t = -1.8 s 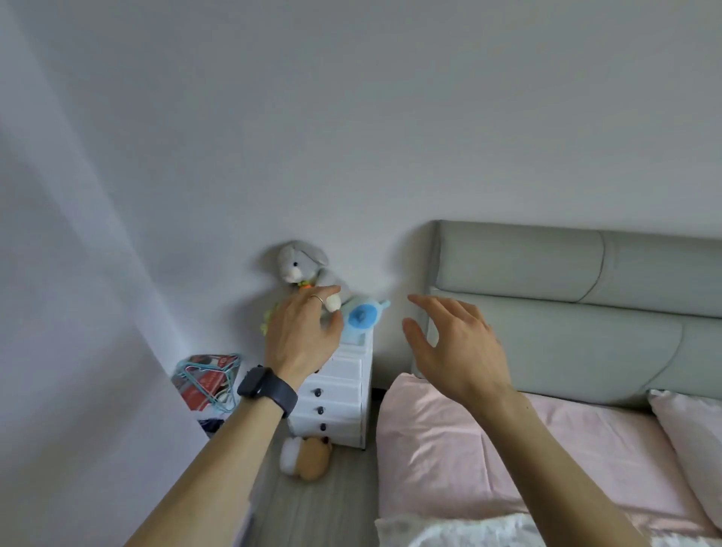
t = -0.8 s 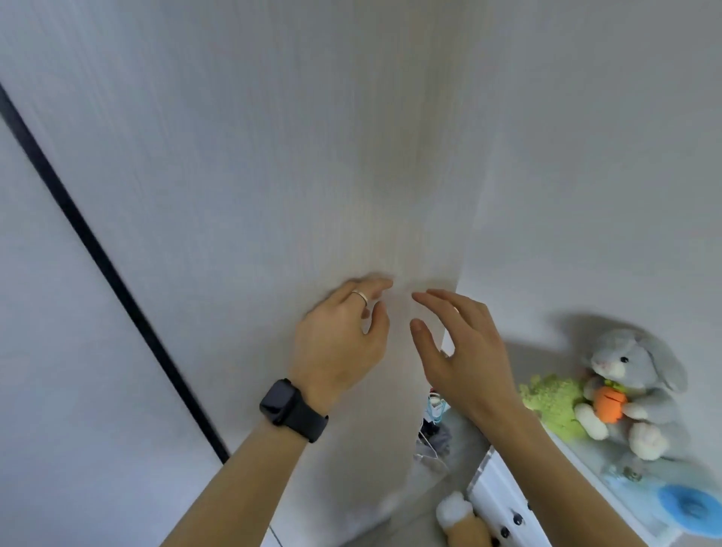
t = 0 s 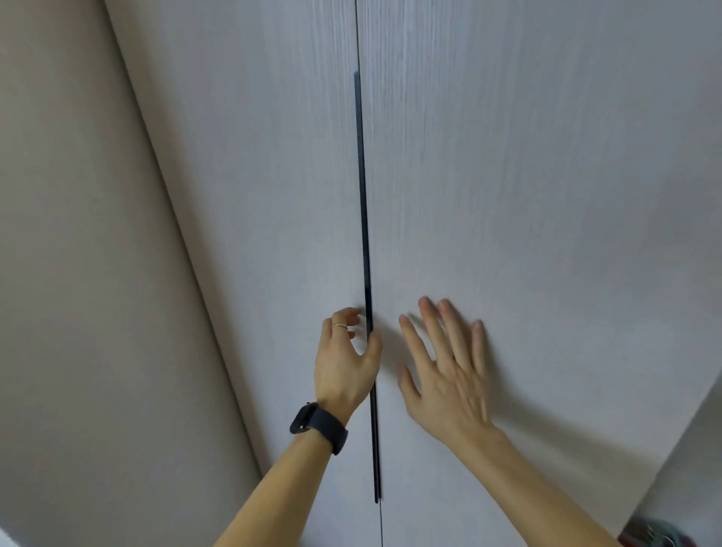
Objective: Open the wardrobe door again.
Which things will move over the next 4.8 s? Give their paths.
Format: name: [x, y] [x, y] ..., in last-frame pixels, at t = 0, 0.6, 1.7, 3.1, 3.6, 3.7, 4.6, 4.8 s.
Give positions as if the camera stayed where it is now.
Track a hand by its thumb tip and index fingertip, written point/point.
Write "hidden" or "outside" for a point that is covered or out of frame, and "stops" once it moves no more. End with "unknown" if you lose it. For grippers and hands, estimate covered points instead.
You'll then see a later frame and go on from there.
wardrobe door with long black handle: [276, 254] [275, 257] [209, 343] [98, 320] [177, 393] stops
plain wardrobe door without handle: [530, 259] [530, 259] [530, 259] hidden hidden hidden [486, 339] [482, 361]
left hand: [377, 329]/[362, 311] [365, 328]/[362, 323] [231, 420]/[215, 399] outside outside [76, 493]/[68, 464] [381, 371]/[380, 368] [378, 376]/[378, 376]
right hand: [408, 363]/[413, 315] [415, 353]/[413, 310] [242, 460]/[237, 425] [50, 511]/[21, 441] [126, 481]/[99, 426] [188, 471]/[164, 418] [431, 412]/[460, 374] [404, 435]/[447, 393]

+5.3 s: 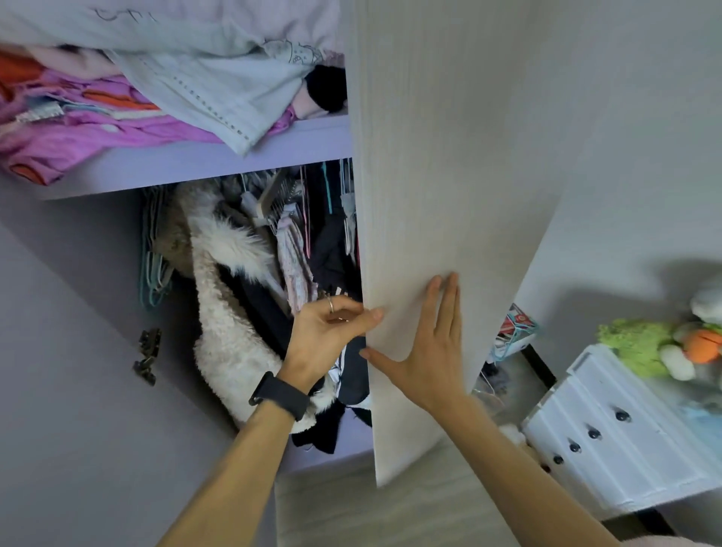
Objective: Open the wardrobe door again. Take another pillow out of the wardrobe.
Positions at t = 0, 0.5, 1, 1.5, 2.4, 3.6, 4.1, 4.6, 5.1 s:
plain wardrobe door without handle: [451, 214] [508, 233] [685, 282] outside outside hidden hidden hidden hidden
pale pink pillow with strawberry patch: [186, 25] [186, 25] [186, 25] [186, 25] [186, 25] outside outside outside outside
left hand: [383, 311]/[373, 317] [435, 367]/[446, 365] [586, 426]/[612, 368] [627, 411]/[711, 378] [468, 290]/[473, 263] outside outside outside unknown
right hand: [363, 343]/[437, 280] [421, 414]/[484, 342] [571, 477]/[670, 445] outside [514, 333]/[518, 318] outside outside outside outside

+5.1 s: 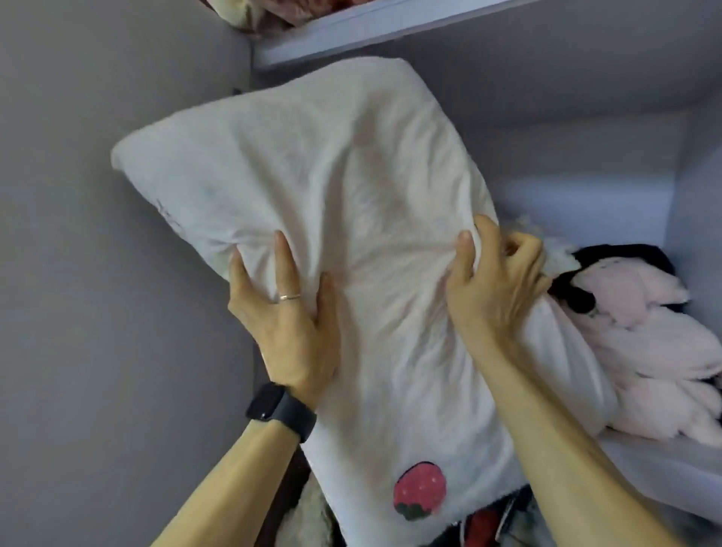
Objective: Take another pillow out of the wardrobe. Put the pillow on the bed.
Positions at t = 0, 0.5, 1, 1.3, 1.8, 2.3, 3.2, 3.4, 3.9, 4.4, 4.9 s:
pale pink pillow with strawberry patch: [378, 293] [158, 368] outside hidden hidden hidden hidden hidden hidden hidden hidden
left hand: [321, 274]/[276, 230] [76, 355]/[122, 298] unknown
right hand: [468, 237]/[476, 224] [308, 350]/[308, 350] outside unknown

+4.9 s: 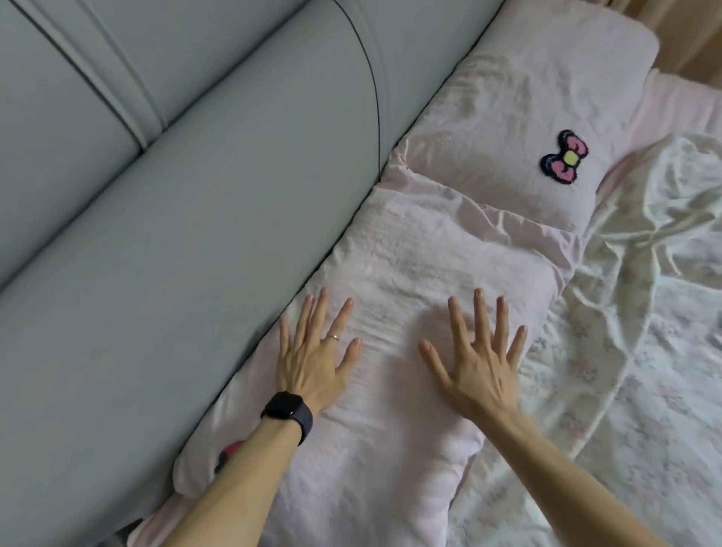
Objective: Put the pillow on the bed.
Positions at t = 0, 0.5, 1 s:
left hand: [353, 340]/[345, 300] [382, 301]/[375, 265] [316, 432]/[302, 392]
right hand: [426, 341]/[456, 298] [449, 299]/[470, 263] [386, 510]/[413, 445]

